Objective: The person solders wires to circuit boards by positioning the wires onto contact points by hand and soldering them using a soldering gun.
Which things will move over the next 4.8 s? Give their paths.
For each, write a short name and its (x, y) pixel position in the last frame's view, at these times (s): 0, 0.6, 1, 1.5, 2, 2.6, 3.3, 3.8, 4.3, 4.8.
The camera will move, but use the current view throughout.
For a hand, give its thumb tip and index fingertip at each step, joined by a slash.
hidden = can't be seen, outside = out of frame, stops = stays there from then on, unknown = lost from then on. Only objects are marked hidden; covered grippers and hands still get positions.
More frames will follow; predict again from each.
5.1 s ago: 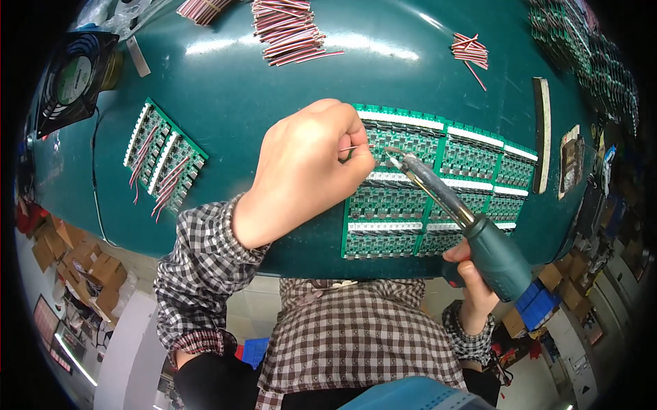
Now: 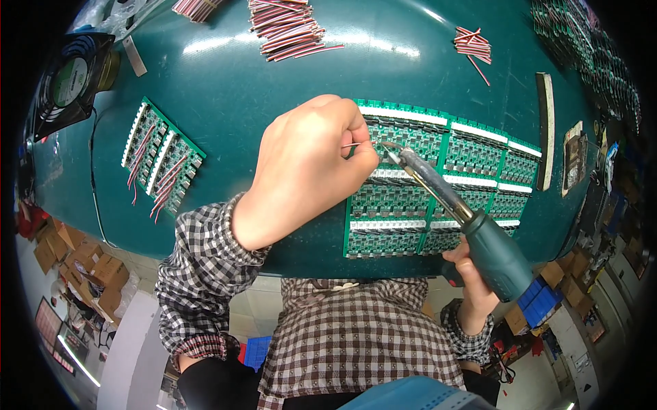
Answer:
green soldering gun: (486, 241) (481, 238) (486, 240) (494, 243) (517, 239) (502, 260) (517, 249) (520, 234) (518, 241) (524, 246)
short red and white wire: (351, 146) (351, 145) (351, 145) (349, 146) (344, 145) (337, 143) (337, 143) (337, 143) (337, 143) hidden
short red and white wire: (322, 49) (322, 49) (322, 49) (322, 49) (322, 49) (322, 49) (315, 46) (318, 53) (333, 78) (347, 111)
left hand: (357, 145)/(348, 143) (358, 145)/(349, 143) (358, 145)/(349, 143) (351, 142)/(349, 142) (381, 169)/(380, 147) (423, 178)/(433, 174) (314, 63)/(308, 54) (309, 59)/(302, 49) (325, 82)/(316, 75) (353, 130)/(346, 125)
right hand: (456, 259)/(469, 227) (445, 264)/(465, 230) (456, 261)/(469, 229) (467, 262)/(475, 230) (503, 264)/(492, 227) (490, 284)/(472, 248) (508, 268)/(492, 240) (512, 256)/(494, 229) (510, 261)/(494, 236) (510, 267)/(501, 232)

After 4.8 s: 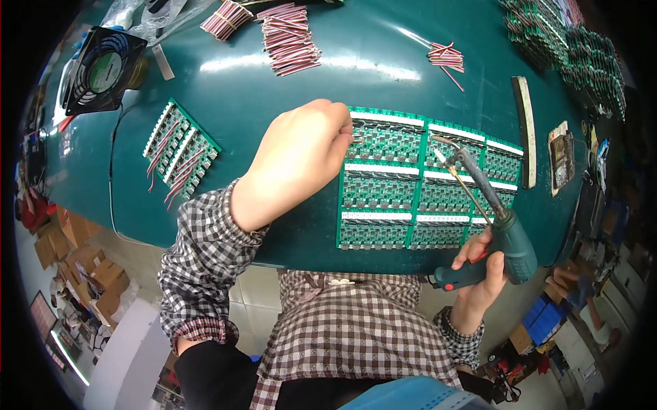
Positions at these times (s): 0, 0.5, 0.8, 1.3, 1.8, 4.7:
green soldering gun: (511, 236) (502, 240) (497, 238) (491, 236) (482, 231) (485, 225)
short red and white wire: (340, 118) (350, 144) (355, 143) (358, 146) (359, 146) hidden
left hand: (345, 134)/(339, 130) (358, 142)/(354, 140) (360, 144)/(358, 142) stops
right hand: (498, 256)/(488, 227) (484, 260)/(481, 226) (478, 259)/(474, 228) (470, 257)/(467, 231) (455, 253)/(461, 227) (460, 247)/(465, 222)

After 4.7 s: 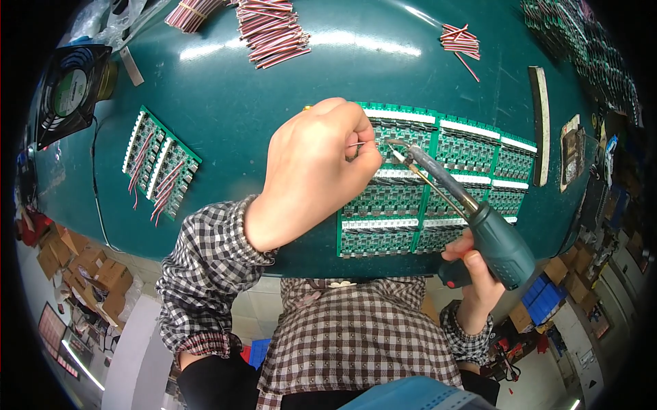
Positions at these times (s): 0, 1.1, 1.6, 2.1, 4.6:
right hand: (465, 255)/(472, 225) (459, 255)/(458, 237) (458, 254)/(458, 236) (457, 260)/(466, 233) (460, 257)/(468, 230)

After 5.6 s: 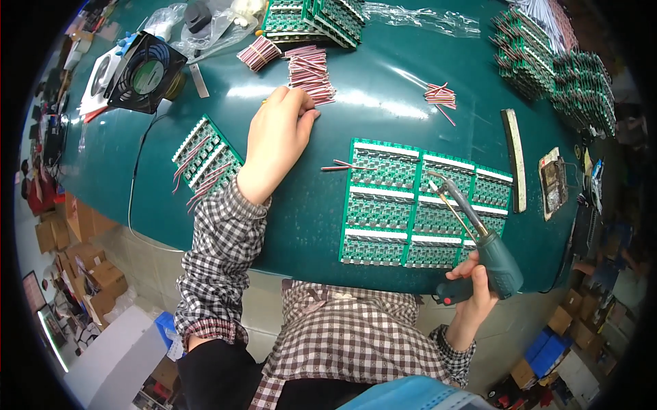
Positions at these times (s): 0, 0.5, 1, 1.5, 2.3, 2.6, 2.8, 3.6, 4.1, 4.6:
green soldering gun: (495, 254) (494, 256) (495, 259) (493, 263) (474, 244) (480, 244) (493, 249) (497, 253) (501, 255) (509, 262)
short red and white wire: (313, 109) (322, 109) (329, 136) (331, 144) (328, 140) hidden hidden hidden hidden hidden
left hand: (314, 116)/(307, 110) (316, 111)/(308, 107) (323, 135)/(316, 132) (325, 138)/(318, 134) (318, 138)/(312, 138) (294, 108)/(291, 104) (277, 103)/(279, 93) (302, 113)/(297, 104) (312, 114)/(299, 109) (301, 101)/(295, 95)
right hand: (479, 267)/(475, 251) (478, 270)/(473, 254) (479, 272)/(475, 256) (478, 273)/(474, 257) (459, 260)/(466, 243) (466, 257)/(463, 246) (475, 261)/(470, 248) (481, 268)/(477, 253) (485, 271)/(483, 253) (496, 276)/(491, 258)

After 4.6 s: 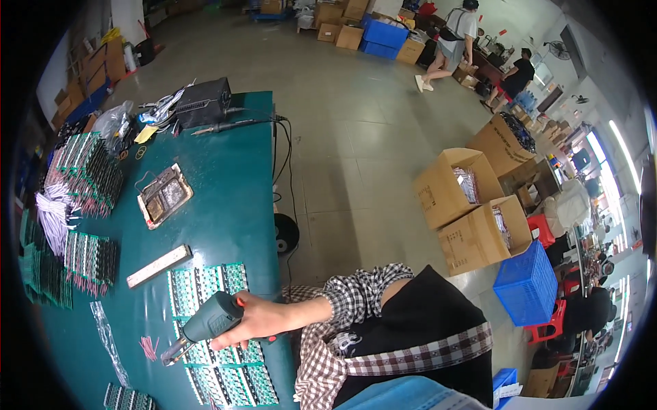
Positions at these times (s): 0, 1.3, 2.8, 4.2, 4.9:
green soldering gun: (208, 321) (175, 312) (203, 281) (202, 301) (207, 319)
short red and white wire: hidden outside outside hidden (217, 392)
left hand: outside outside outside (212, 398)/(210, 399) (216, 391)/(214, 393)
right hand: (217, 348)/(214, 338) (181, 330)/(184, 331) (214, 288)/(216, 292) (216, 321)/(214, 304) (223, 339)/(217, 318)

